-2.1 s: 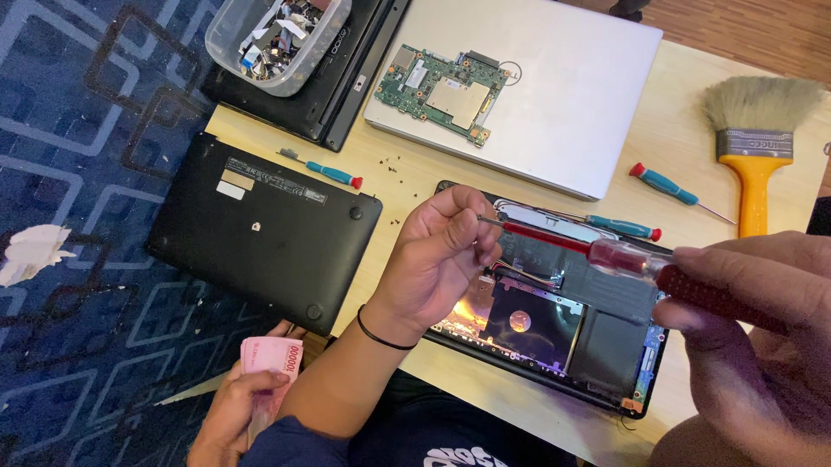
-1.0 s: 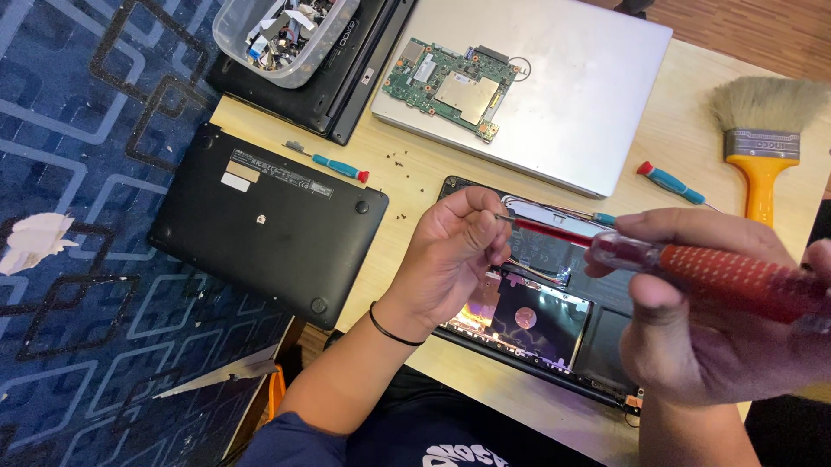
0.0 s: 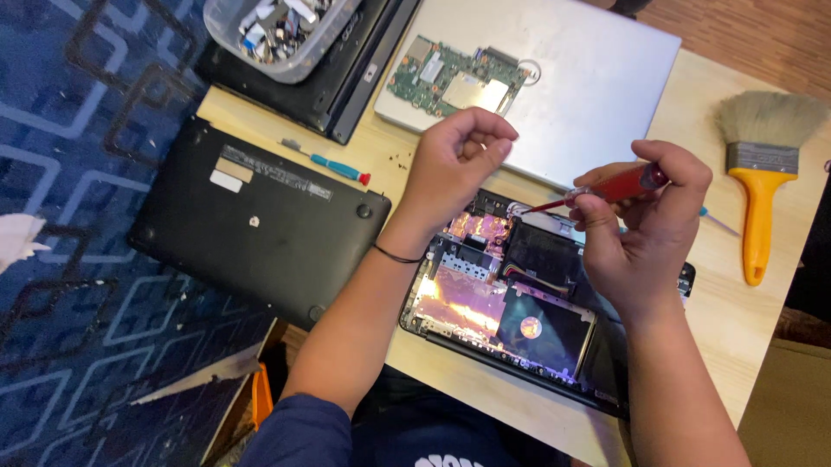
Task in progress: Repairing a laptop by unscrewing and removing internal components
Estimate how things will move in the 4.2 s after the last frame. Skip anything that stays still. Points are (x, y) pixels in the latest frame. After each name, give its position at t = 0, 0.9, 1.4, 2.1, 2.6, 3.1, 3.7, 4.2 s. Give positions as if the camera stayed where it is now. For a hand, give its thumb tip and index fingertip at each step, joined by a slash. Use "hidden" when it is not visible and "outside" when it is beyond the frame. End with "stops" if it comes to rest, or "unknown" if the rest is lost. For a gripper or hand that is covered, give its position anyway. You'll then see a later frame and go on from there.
red-handled screwdriver: (604, 189) (563, 205) (557, 219) (561, 220) (564, 221) (654, 260) (781, 316) (750, 431)
left hand: (508, 148)/(511, 140) (545, 220)/(551, 203) (554, 230)/(555, 207) (546, 214)/(556, 191) (547, 224)/(557, 209) (399, 208)/(405, 191) (399, 231)/(399, 228) (395, 243)/(394, 247)
right hand: (583, 190)/(637, 158) (530, 214)/(567, 206) (551, 228)/(548, 201) (566, 221)/(538, 199) (549, 222)/(550, 219) (548, 241)/(526, 248) outside/(766, 299) (808, 454)/outside

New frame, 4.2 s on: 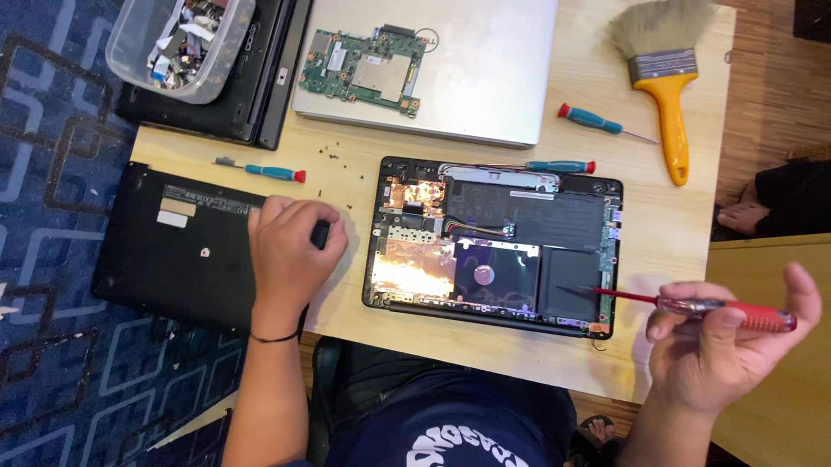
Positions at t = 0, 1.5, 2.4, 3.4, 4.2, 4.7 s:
red-handled screwdriver: (688, 307) (647, 391) (645, 349) (597, 339) hidden hidden
left hand: (336, 223)/(334, 226) (516, 315)/(520, 314) (518, 316)/(526, 311) (591, 365)/(592, 342) (579, 346)/(594, 324) (577, 334)/(592, 329)
right hand: (734, 310)/(788, 275) (668, 427)/(722, 401) (648, 359)/(704, 342) (600, 348)/(598, 349) (603, 365)/(598, 343) (615, 351)/(606, 338)

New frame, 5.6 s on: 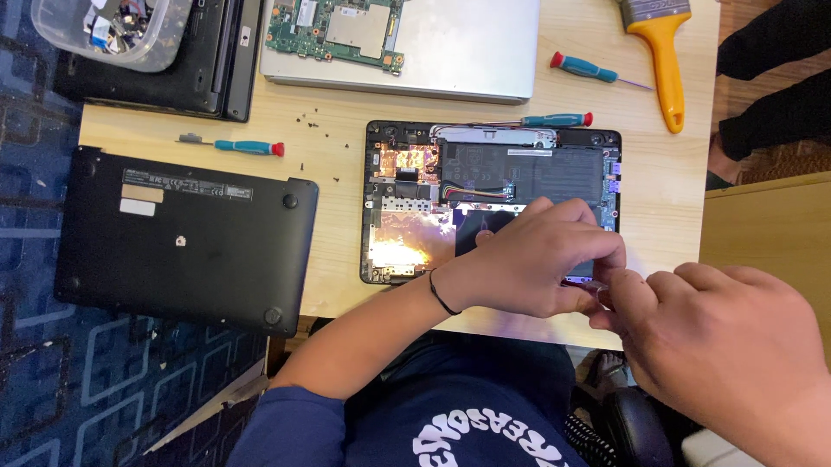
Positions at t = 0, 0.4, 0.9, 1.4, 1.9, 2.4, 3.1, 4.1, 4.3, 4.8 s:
red-handled screwdriver: (605, 297) (599, 296) (593, 295) (630, 315) (649, 322) (675, 319) (679, 327) (633, 323) (626, 324) (620, 302)
left hand: (596, 310)/(607, 280) (584, 288)/(581, 288) (468, 241)/(476, 234) (313, 183)/(323, 167) (334, 164)/(339, 152) (337, 147)/(345, 151) (345, 158)/(353, 147) (503, 253)/(509, 262) (500, 247)/(518, 260) (485, 231)/(496, 233)
right hand: (619, 301)/(632, 283) (618, 297)/(603, 291) (596, 316)/(622, 300) (627, 312)/(652, 304) (653, 324)/(700, 323) (686, 326)/(739, 329) (699, 335)/(746, 340) (646, 339)/(704, 337) (631, 341)/(691, 340) (627, 320)/(676, 319)

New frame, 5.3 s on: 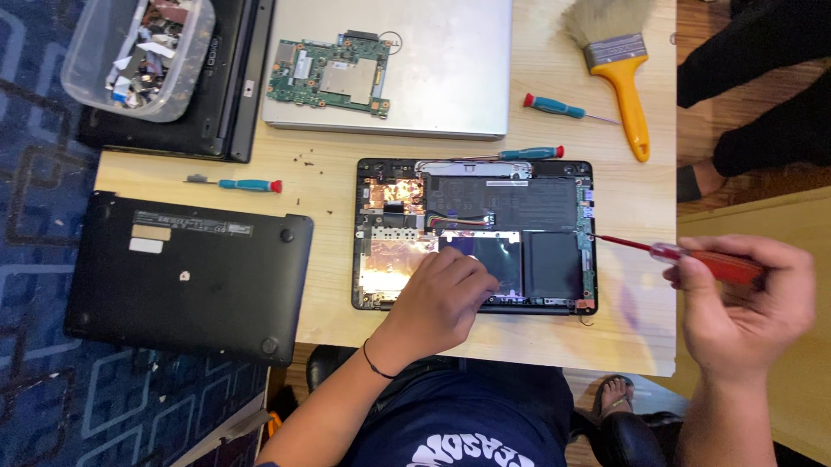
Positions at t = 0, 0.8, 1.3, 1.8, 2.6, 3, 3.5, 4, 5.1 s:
red-handled screwdriver: (679, 256) (653, 232) (659, 211) (636, 226) (638, 211) (640, 206) (636, 217) (654, 211) (630, 184)
left hand: (482, 290)/(492, 288) (494, 286)/(499, 285) (642, 221)/(638, 206) (642, 247)/(633, 222) (622, 222)/(627, 204) (608, 219)/(633, 209) (624, 223)/(631, 213) (618, 208)/(642, 201) (405, 221)/(417, 215)
right hand: (689, 250)/(733, 249) (639, 223)/(671, 220) (642, 212)/(686, 200) (631, 226)/(680, 225) (639, 231)/(661, 210) (626, 217)/(668, 188) (653, 230)/(652, 223) (642, 219)/(654, 212) (666, 180)/(660, 177)

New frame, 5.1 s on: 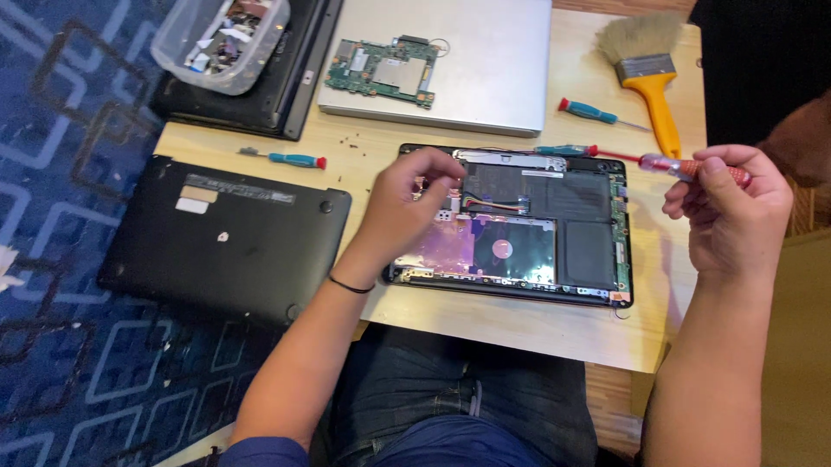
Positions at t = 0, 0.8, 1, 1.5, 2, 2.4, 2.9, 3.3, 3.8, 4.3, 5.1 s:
red-handled screwdriver: (673, 166) (745, 191) (745, 193) (749, 200) (745, 210) (742, 212) (744, 214) (735, 212) (708, 202) (704, 164) (692, 167)
left hand: (451, 181)/(463, 175) (609, 195)/(618, 171) (607, 195)/(620, 172) (610, 191)/(631, 169) (600, 183)/(635, 179) (593, 189)/(637, 181) (594, 203)/(619, 192) (600, 205)/(617, 198) (639, 216)/(649, 196) (654, 198)/(670, 176) (663, 200)/(661, 181)
right hand: (711, 158)/(704, 159) outside/(799, 185) outside/(800, 189) outside/(810, 193) (811, 224)/(806, 202) (805, 228)/(800, 206) (808, 220)/(798, 203) (778, 214)/(770, 198) (691, 187)/(724, 155) (690, 167)/(693, 133) (677, 163)/(687, 139)

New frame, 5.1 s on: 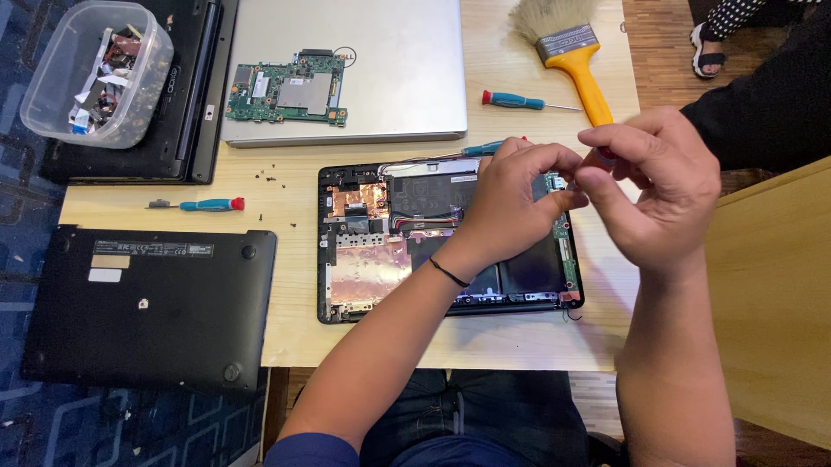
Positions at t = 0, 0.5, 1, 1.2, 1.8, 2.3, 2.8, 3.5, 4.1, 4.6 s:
red-handled screwdriver: (597, 163) (605, 173) (615, 168) (611, 164) (631, 160) (653, 154) (640, 145) (620, 145) (600, 140) (548, 178)
left hand: (584, 196)/(579, 175) (595, 198)/(584, 162) (597, 201)/(587, 152) (584, 191)/(585, 153) (555, 180)/(569, 158) (562, 217)/(565, 205) (433, 188)/(457, 193) (256, 195)/(277, 197) (307, 160)/(305, 164) (420, 196)/(421, 199)
right hand: (581, 161)/(588, 134) (578, 175)/(591, 149) (573, 156)/(611, 148) (587, 171)/(607, 144) (633, 139)/(670, 90) (666, 123)/(699, 82) (665, 108)/(653, 124) (647, 108)/(625, 126) (658, 107)/(656, 97) (622, 172)/(623, 146)

